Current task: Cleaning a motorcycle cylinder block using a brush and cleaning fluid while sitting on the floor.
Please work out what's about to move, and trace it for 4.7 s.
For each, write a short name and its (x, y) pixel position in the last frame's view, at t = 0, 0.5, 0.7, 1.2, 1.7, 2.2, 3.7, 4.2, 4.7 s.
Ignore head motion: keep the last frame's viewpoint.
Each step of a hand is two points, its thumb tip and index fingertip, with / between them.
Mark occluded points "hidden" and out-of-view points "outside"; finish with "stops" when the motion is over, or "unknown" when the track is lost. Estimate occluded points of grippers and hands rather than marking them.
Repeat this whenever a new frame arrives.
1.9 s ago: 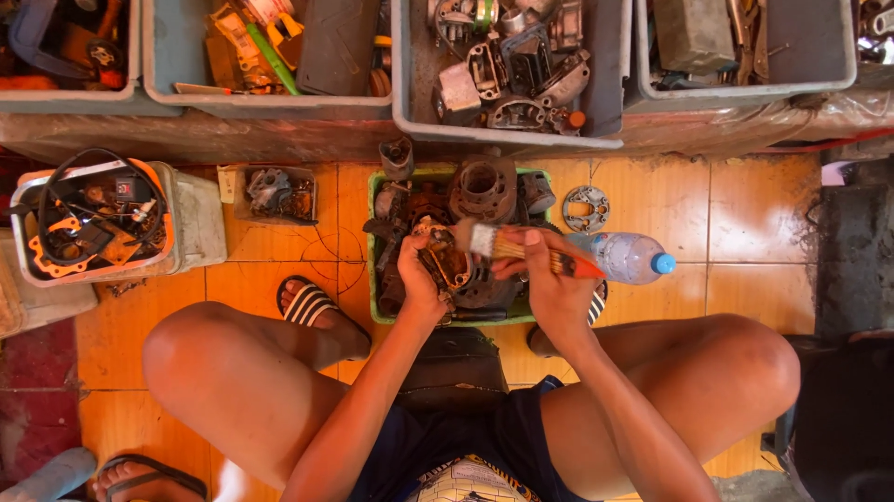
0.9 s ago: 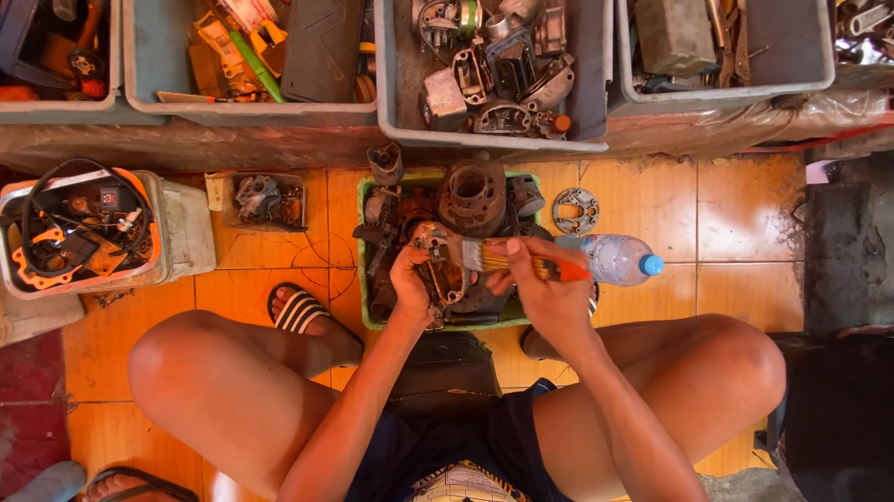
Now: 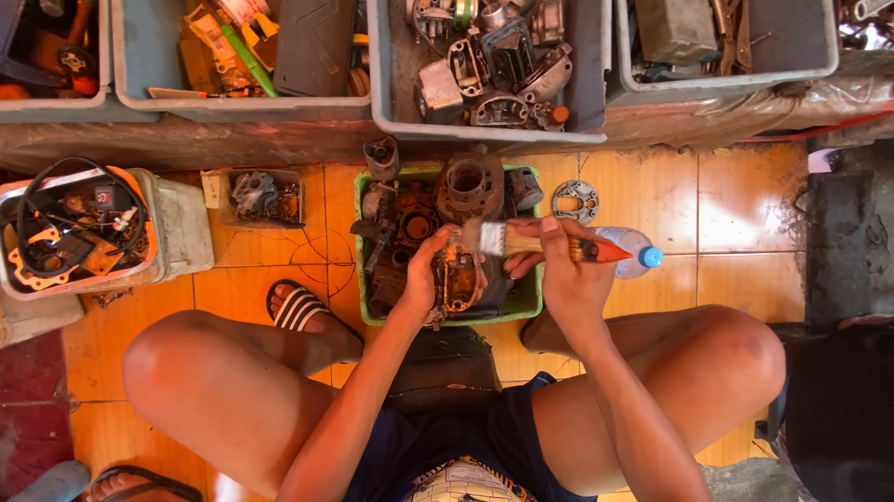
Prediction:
paintbrush with red-tipped handle: (542, 244) (529, 261) (521, 264) (515, 263) (516, 261) (517, 259) (484, 281) (493, 275) (467, 294)
small metal engine cover: (458, 273) (455, 271) (455, 268) (453, 270) (452, 268) (452, 268) (451, 266) (444, 264) (427, 263)
left hand: (442, 232)/(472, 241) (438, 225)/(437, 211) (430, 226)/(429, 212) (426, 227)/(427, 218) (426, 228)/(425, 217) (426, 228)/(426, 215) (408, 231)/(407, 222) (426, 226)/(437, 233) (405, 237)/(408, 229)
right hand: (550, 217)/(516, 231) (531, 236)/(507, 248) (511, 240)/(492, 249) (514, 240)/(494, 264) (507, 235)/(487, 255) (514, 235)/(491, 249) (475, 261)/(462, 264) (492, 252)/(476, 263) (453, 275)/(442, 264)

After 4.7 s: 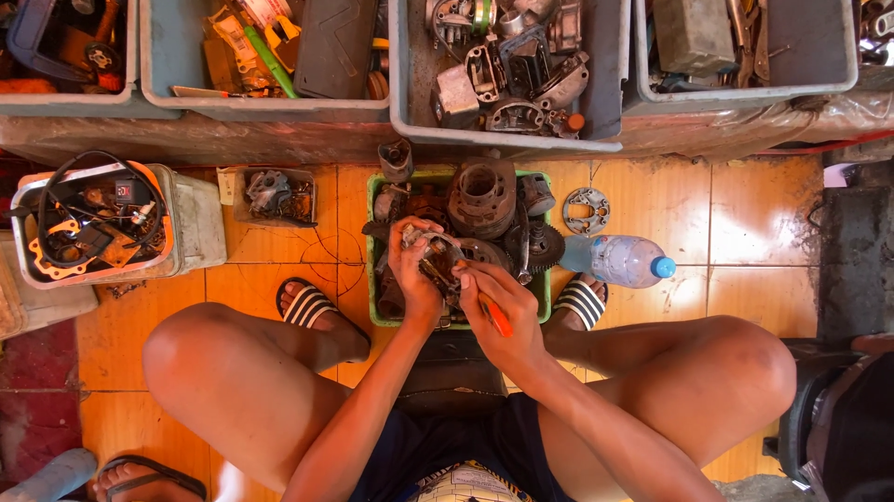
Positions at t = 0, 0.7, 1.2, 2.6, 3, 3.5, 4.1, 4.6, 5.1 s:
paintbrush with red-tipped handle: (479, 297) (486, 284) (488, 281) (482, 303) (491, 300) (481, 278) (473, 280) (469, 289) (492, 289)
left hand: (417, 238)/(420, 230) (421, 242)/(428, 238) (431, 244)/(436, 243) (435, 234)/(438, 252) (436, 237)/(442, 232) (444, 246)/(446, 239) (434, 245)/(437, 242) (430, 241)/(436, 237) (426, 232)/(442, 240)
right hand: (466, 277)/(455, 267) (462, 269)/(458, 267) (471, 263)/(463, 262) (467, 310)/(452, 300) (477, 303)/(464, 300) (461, 277)/(453, 268) (458, 280)/(459, 263) (458, 287)/(469, 294) (473, 270)/(480, 300)

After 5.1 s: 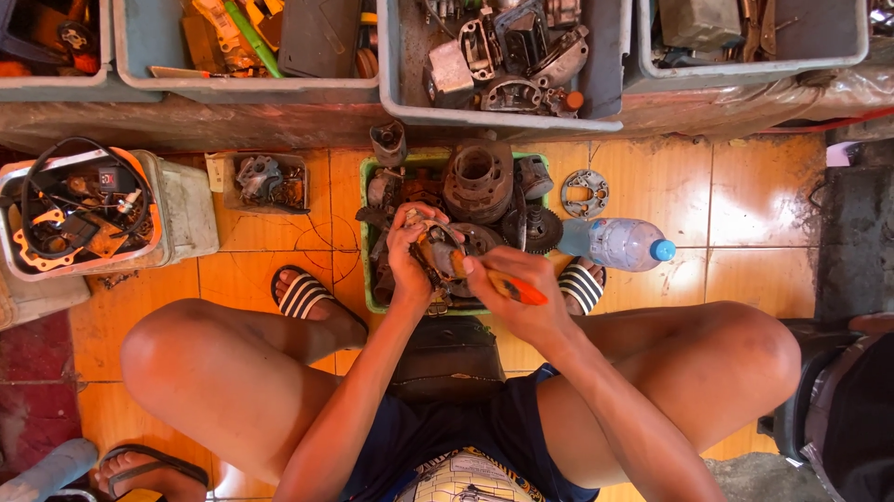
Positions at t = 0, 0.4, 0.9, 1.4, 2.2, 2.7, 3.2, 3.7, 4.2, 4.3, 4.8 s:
paintbrush with red-tipped handle: (487, 278) (481, 279) (482, 277) (485, 275) (487, 276) (497, 265) (490, 269) (505, 262) (529, 240) (532, 238) (525, 250)
small metal engine cover: (436, 255) (433, 253) (432, 253) (431, 250) (415, 246) (433, 253) (436, 256) (443, 260) (449, 265) (452, 267) (441, 264)
left hand: (420, 219)/(436, 227) (412, 222)/(426, 217) (415, 222)/(423, 214) (417, 220)/(425, 212) (392, 212)/(413, 207) (417, 217)/(429, 211) (423, 222)/(436, 217) (428, 229)/(440, 221) (442, 234)/(456, 225) (444, 237)/(460, 226) (431, 231)/(451, 218)
right hand: (467, 258)/(475, 288) (470, 267)/(482, 297) (470, 260)/(483, 297) (468, 258)/(478, 305) (475, 260)/(471, 282) (488, 250)/(492, 297) (481, 253)/(488, 297) (491, 245)/(507, 295) (520, 222)/(512, 263) (519, 219)/(515, 260) (514, 233)/(511, 273)

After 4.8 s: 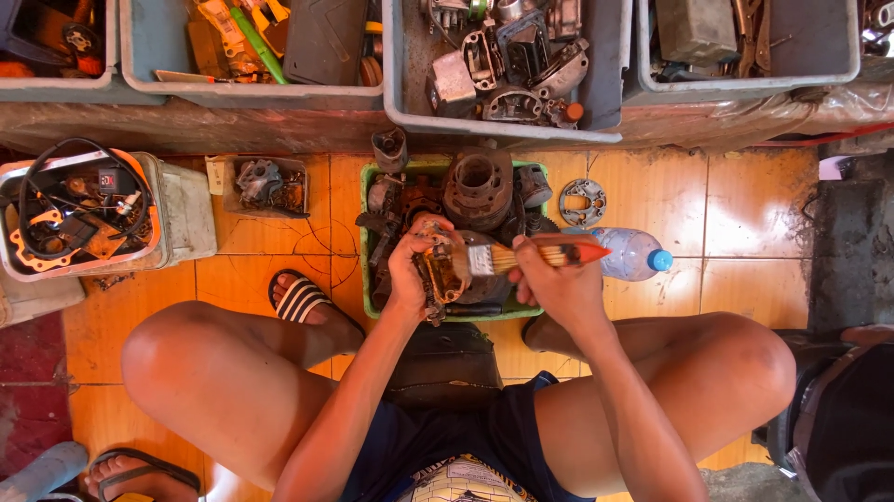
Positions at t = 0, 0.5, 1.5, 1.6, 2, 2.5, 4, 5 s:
paintbrush with red-tipped handle: (528, 257) (544, 244) (529, 230) (524, 237) (528, 243) (489, 280) (515, 263) (500, 283)
small metal engine cover: (443, 269) (442, 273) (452, 268) (453, 259) (450, 250) (457, 248) (448, 243) (433, 241)
left hand: (434, 236)/(453, 223) (425, 242)/(464, 218) (457, 233)/(459, 231) (447, 229)/(430, 233) (423, 213)/(466, 227) (448, 236)/(432, 212) (421, 214)/(428, 196) (400, 194)/(412, 211)
right hand: (517, 239)/(514, 279) (537, 220)/(521, 263) (524, 208)/(507, 249) (518, 215)/(508, 255) (520, 225)/(506, 264) (477, 260)/(478, 280) (513, 247)/(503, 280) (487, 260)/(494, 308)

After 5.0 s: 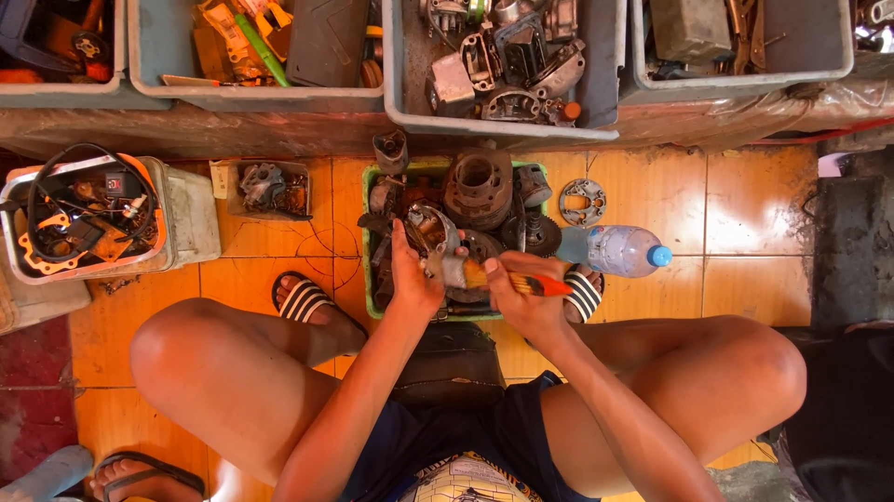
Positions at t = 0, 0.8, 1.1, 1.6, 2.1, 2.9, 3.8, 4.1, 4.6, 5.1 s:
paintbrush with red-tipped handle: (499, 279) (502, 271) (505, 270) (499, 276) (501, 288) (543, 243) (499, 286) (492, 285) (507, 263) (504, 264)
small metal engine cover: (433, 240) (436, 237) (437, 239) (437, 239) (443, 240) (461, 246) (466, 241) (462, 239) stops
left hand: (401, 193)/(412, 211) (424, 210)/(405, 202) (409, 198)/(410, 212) (410, 208)/(431, 213) (439, 205)/(453, 218) (444, 219)/(465, 201) (458, 226)/(447, 191) (448, 222)/(446, 190) (442, 223)/(439, 191) (432, 220)/(437, 197)
right hand: (487, 256)/(493, 304) (494, 250)/(489, 291) (497, 248)/(495, 293) (490, 257)/(492, 300) (493, 281)/(492, 290) (545, 223)/(526, 261) (488, 258)/(490, 281) (477, 264)/(489, 281) (493, 243)/(493, 278) (489, 245)/(485, 272)

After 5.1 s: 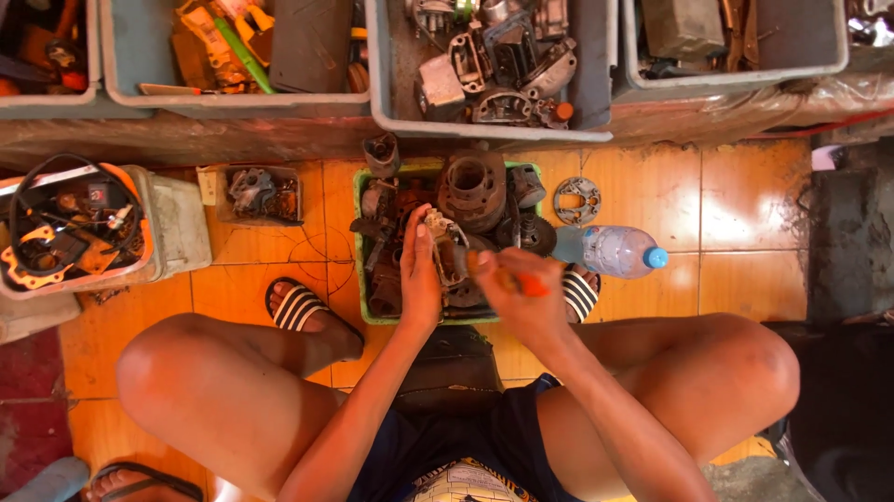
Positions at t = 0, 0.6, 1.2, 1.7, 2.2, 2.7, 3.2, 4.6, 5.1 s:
paintbrush with red-tipped handle: (496, 272) (499, 277) (518, 271) (528, 254) (550, 238) (504, 265) (499, 264) (503, 294) (509, 284)
small metal engine cover: (447, 247) (447, 244) (472, 263) (467, 261) (469, 265) (445, 241) (430, 242) (432, 245) (437, 249)
left hand: (422, 228)/(427, 203) (410, 224)/(437, 188) (438, 236)/(469, 206) (467, 240)/(462, 211) (452, 240)/(461, 215) (456, 240)/(423, 203) (440, 241)/(406, 214) (405, 223)/(437, 205) (408, 224)/(438, 209)
right hand: (480, 254)/(477, 280) (485, 260)/(482, 306) (515, 246)/(505, 276) (534, 233)/(514, 262) (549, 212)/(529, 246) (498, 240)/(492, 276) (484, 242)/(469, 282) (489, 283)/(489, 298) (492, 264)/(508, 294)

